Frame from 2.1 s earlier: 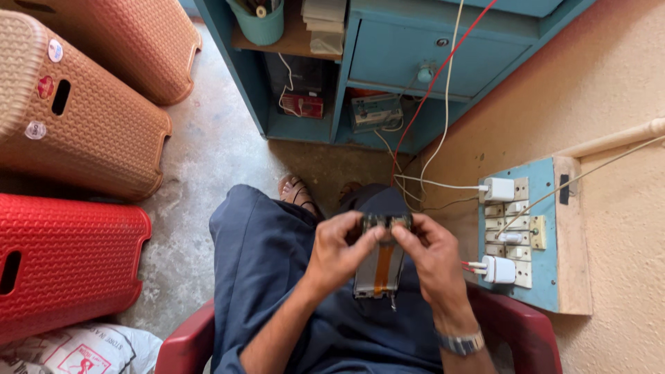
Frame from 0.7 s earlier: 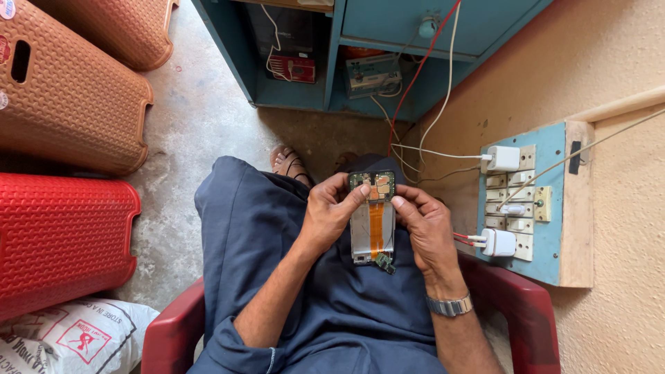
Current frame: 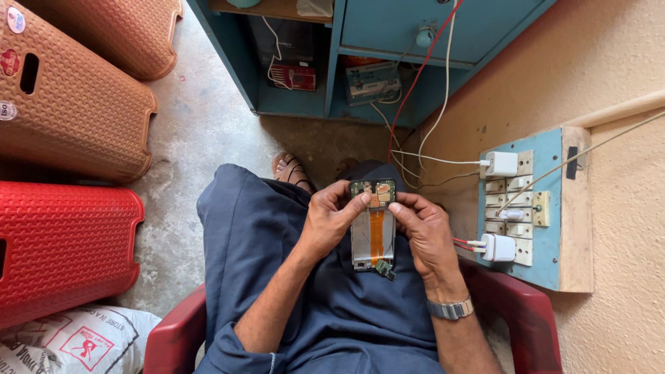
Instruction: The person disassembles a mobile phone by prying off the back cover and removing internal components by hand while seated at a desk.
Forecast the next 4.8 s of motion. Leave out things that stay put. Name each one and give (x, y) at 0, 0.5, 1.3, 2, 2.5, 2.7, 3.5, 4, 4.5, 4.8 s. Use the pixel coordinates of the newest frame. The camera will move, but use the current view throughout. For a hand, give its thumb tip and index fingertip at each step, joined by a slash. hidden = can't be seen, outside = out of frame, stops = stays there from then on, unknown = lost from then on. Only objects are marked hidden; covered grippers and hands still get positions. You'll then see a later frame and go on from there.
opened phone with orange ribbon cable: (372, 224) (367, 228) (368, 225) (369, 237) (369, 218) (367, 227) (357, 242) stops
left hand: (367, 196)/(367, 198) (361, 199)/(361, 202) (364, 193)/(360, 199) (368, 199)/(366, 185) (377, 195)/(387, 187) (373, 199)/(381, 188) (362, 209)/(368, 198) (353, 209)/(369, 194) (359, 221)/(358, 204) (358, 217)/(352, 207)
right hand: (394, 207)/(391, 196) (389, 209)/(387, 200) (389, 202)/(387, 196) (387, 211)/(384, 205) (372, 182)/(370, 175) (374, 191)/(369, 185) (375, 213)/(371, 207) (374, 214)/(371, 206) (377, 214)/(374, 205) (369, 220)/(368, 206)

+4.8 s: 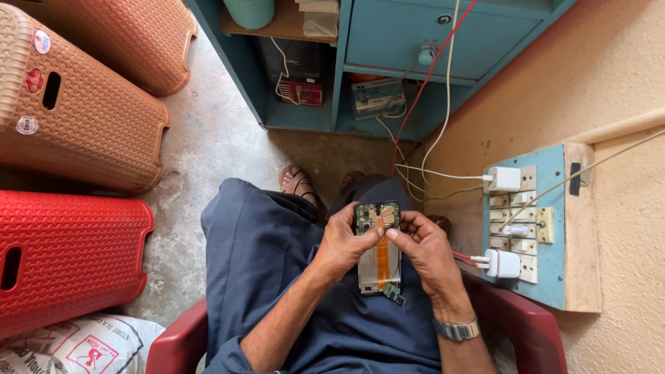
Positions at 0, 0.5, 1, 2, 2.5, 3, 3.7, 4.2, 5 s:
left hand: (383, 229)/(377, 220) (378, 232)/(378, 219) (385, 229)/(390, 212) (386, 226)/(383, 214) (384, 222)/(381, 212) (381, 219)/(380, 207) (385, 218)/(381, 201) (380, 221)/(384, 206) (379, 224)/(383, 212)
right hand: (392, 231)/(391, 219) (390, 233)/(391, 219) (388, 237)/(384, 224) (386, 234)/(382, 221) (390, 231)/(384, 220) (392, 226)/(385, 221) (388, 229)/(383, 222) (387, 231)/(382, 224) (380, 235)/(380, 228)

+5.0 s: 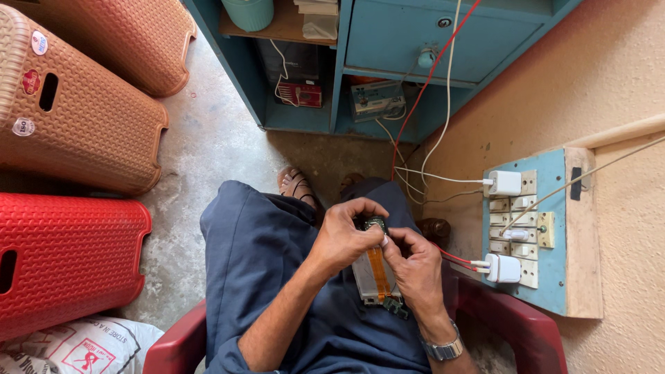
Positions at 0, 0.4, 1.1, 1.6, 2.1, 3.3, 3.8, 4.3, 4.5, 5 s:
opened phone with orange ribbon cable: (374, 262) (373, 262) (375, 263) (374, 263) (392, 240) (371, 211) (367, 229) (370, 235) (372, 237) (372, 242)
left hand: (380, 228)/(383, 217) (378, 230)/(382, 220) (374, 224)/(379, 207) (378, 228)/(379, 210) (378, 218)/(378, 208) (352, 201)/(350, 195) (347, 214)/(347, 188) (349, 216)/(354, 199) (352, 218)/(356, 200) (356, 227)/(357, 206)
right hand: (381, 239)/(380, 232) (380, 242)/(381, 235) (393, 241)/(386, 230) (392, 240)/(384, 230) (413, 217)/(405, 207) (419, 240)/(407, 230) (420, 237)/(410, 227) (428, 241)/(437, 222) (430, 240)/(436, 225) (422, 260)/(430, 245)

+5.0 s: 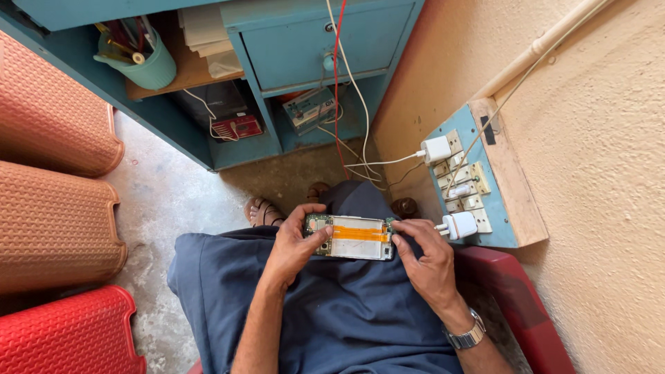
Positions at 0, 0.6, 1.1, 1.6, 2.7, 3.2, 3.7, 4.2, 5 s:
left hand: (331, 229)/(326, 210) (338, 244)/(333, 225) (340, 248)/(336, 228) (341, 249)/(338, 227) (341, 245)/(340, 225) (340, 247)/(339, 226) (341, 245)/(341, 225) (343, 244)/(344, 225) (333, 217)/(322, 190)

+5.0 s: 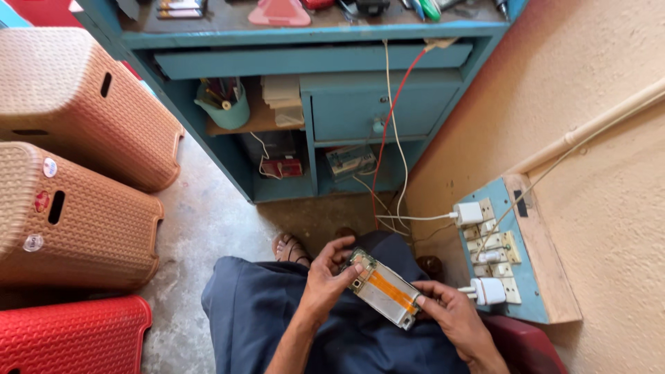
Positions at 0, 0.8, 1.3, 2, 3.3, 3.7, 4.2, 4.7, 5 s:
opened phone with orange ribbon cable: (382, 289) (406, 313) (411, 315) (414, 320) (412, 320) (417, 318) (414, 313) (419, 312) (422, 303)
left hand: (362, 268)/(354, 240) (386, 282)/(390, 270) (382, 274)/(387, 277) (391, 284)/(395, 282) (397, 287)/(397, 293) (401, 290)/(403, 291) (403, 296)/(400, 296) (406, 309)/(407, 294) (398, 299)/(400, 298)
right hand: (419, 298)/(410, 287) (413, 286)/(404, 283) (412, 285)/(400, 282) (412, 285)/(404, 284) (412, 283)/(403, 284) (421, 279)/(417, 281) (419, 277)/(416, 279) (426, 274)/(423, 275) (431, 264)/(429, 266)

